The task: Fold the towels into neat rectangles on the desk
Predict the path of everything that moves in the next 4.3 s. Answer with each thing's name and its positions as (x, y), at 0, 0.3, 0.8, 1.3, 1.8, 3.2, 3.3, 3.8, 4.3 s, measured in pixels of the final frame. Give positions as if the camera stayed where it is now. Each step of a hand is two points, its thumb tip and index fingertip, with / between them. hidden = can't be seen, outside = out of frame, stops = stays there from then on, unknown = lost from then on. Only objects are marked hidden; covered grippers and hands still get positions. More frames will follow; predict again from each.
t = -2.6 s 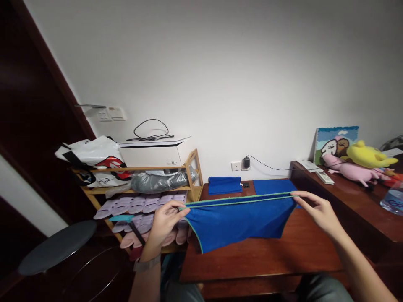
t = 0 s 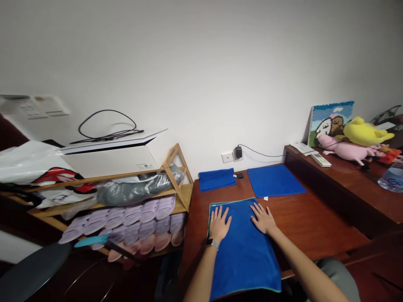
blue towel with green trim: (242, 245) (240, 245) (237, 243) (237, 241) (236, 238) stops
left hand: (230, 217)/(229, 208) (220, 218)/(218, 210) (207, 210)/(210, 210) (208, 207)/(211, 207) (206, 203)/(209, 204) (249, 208)/(248, 199) (249, 207)/(247, 199) (220, 206)/(217, 199) (244, 208)/(242, 199)
right hand: (251, 215)/(250, 205) (250, 207)/(250, 198) (250, 206)/(250, 198) (250, 206)/(251, 198) (248, 203)/(249, 195) (250, 207)/(249, 198) stops

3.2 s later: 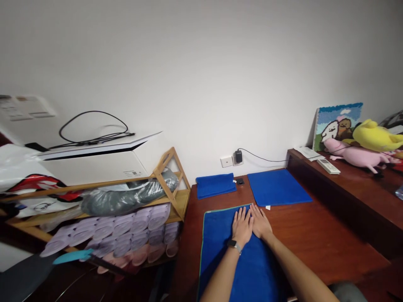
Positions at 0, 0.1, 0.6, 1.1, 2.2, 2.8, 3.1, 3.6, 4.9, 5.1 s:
left hand: (250, 219)/(249, 209) (250, 218)/(248, 208) (218, 216)/(216, 207) (244, 219)/(242, 208) (245, 235)/(242, 222) (212, 264)/(208, 248) (238, 267)/(236, 247) (239, 269)/(235, 249) (221, 224)/(219, 214) (221, 223)/(219, 213)
right hand: (251, 218)/(249, 207) (251, 217)/(250, 207) (249, 216)/(250, 205) (250, 219)/(250, 208) (254, 236)/(254, 223) (255, 238)/(255, 223) (260, 261)/(259, 242) (261, 261)/(258, 242) (245, 216)/(247, 206) (246, 215)/(248, 205)

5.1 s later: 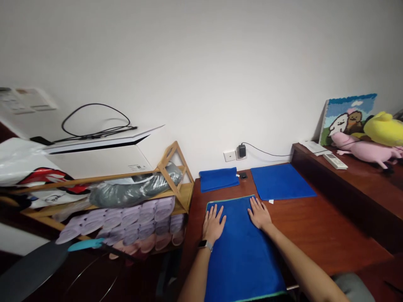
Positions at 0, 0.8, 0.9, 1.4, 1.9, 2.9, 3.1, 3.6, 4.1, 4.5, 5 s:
left hand: (224, 217)/(222, 207) (237, 208)/(233, 200) (223, 208)/(219, 201) (216, 209)/(212, 200) (232, 208)/(229, 197) (218, 225)/(214, 214) (228, 227)/(227, 215) (232, 246)/(225, 231) (214, 257)/(210, 241) (264, 250)/(260, 233) (207, 282)/(205, 261)
right hand: (249, 209)/(251, 199) (251, 206)/(251, 197) (251, 206)/(251, 197) (251, 207)/(251, 198) (250, 209)/(250, 199) (256, 228)/(255, 215) (256, 228)/(255, 215) unknown

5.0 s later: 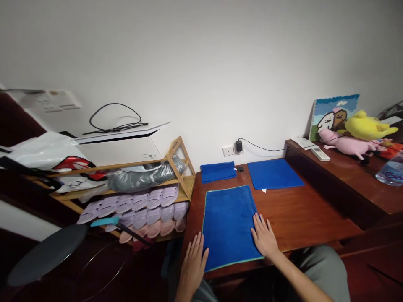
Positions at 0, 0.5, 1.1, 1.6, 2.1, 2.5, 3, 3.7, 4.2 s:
blue towel with green trim: (231, 226) (231, 226) (232, 221) (242, 233) (272, 215) (271, 143) (275, 174) stops
left hand: (206, 251)/(204, 235) (202, 272)/(211, 263) (196, 258)/(203, 249) (187, 237)/(193, 235) (231, 171)/(228, 169) (248, 133)/(247, 134) (270, 197)/(268, 201) (274, 210)/(271, 210) (272, 208)/(270, 209)
right hand: (252, 228)/(252, 216) (270, 261)/(257, 252) (278, 244)/(264, 236) (294, 223)/(283, 210) (313, 163)/(306, 160) (301, 126)/(298, 126) (299, 187)/(297, 190) (254, 228)/(253, 221) (246, 231)/(246, 224)

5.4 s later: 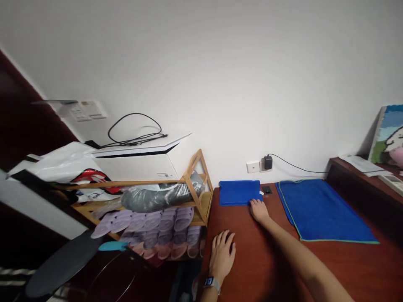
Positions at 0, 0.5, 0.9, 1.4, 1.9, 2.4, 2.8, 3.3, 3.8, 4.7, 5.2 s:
blue towel with white tag: (240, 193) (261, 256) (266, 275) outside outside outside outside outside (303, 250) hidden hidden
left hand: (231, 245)/(235, 234) (245, 274)/(246, 265) outside (219, 293)/(224, 281) outside outside (247, 293)/(246, 282) (192, 251)/(190, 240) (196, 229)/(192, 224) outside (186, 268)/(196, 247)

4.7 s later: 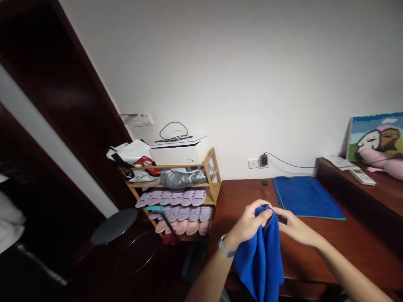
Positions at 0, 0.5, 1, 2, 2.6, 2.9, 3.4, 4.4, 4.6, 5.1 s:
blue towel with white tag: (261, 256) (293, 235) (286, 265) (275, 237) stops
left hand: (272, 210)/(272, 210) (205, 195)/(209, 194) (191, 208)/(191, 213) (224, 244)/(223, 231) (235, 218)/(235, 211) (228, 218)/(226, 209) (228, 216)/(227, 209) (241, 236)/(242, 227) (241, 236)/(243, 227) (233, 224)/(234, 221)
right hand: (268, 219)/(262, 217) (354, 210)/(356, 211) unknown

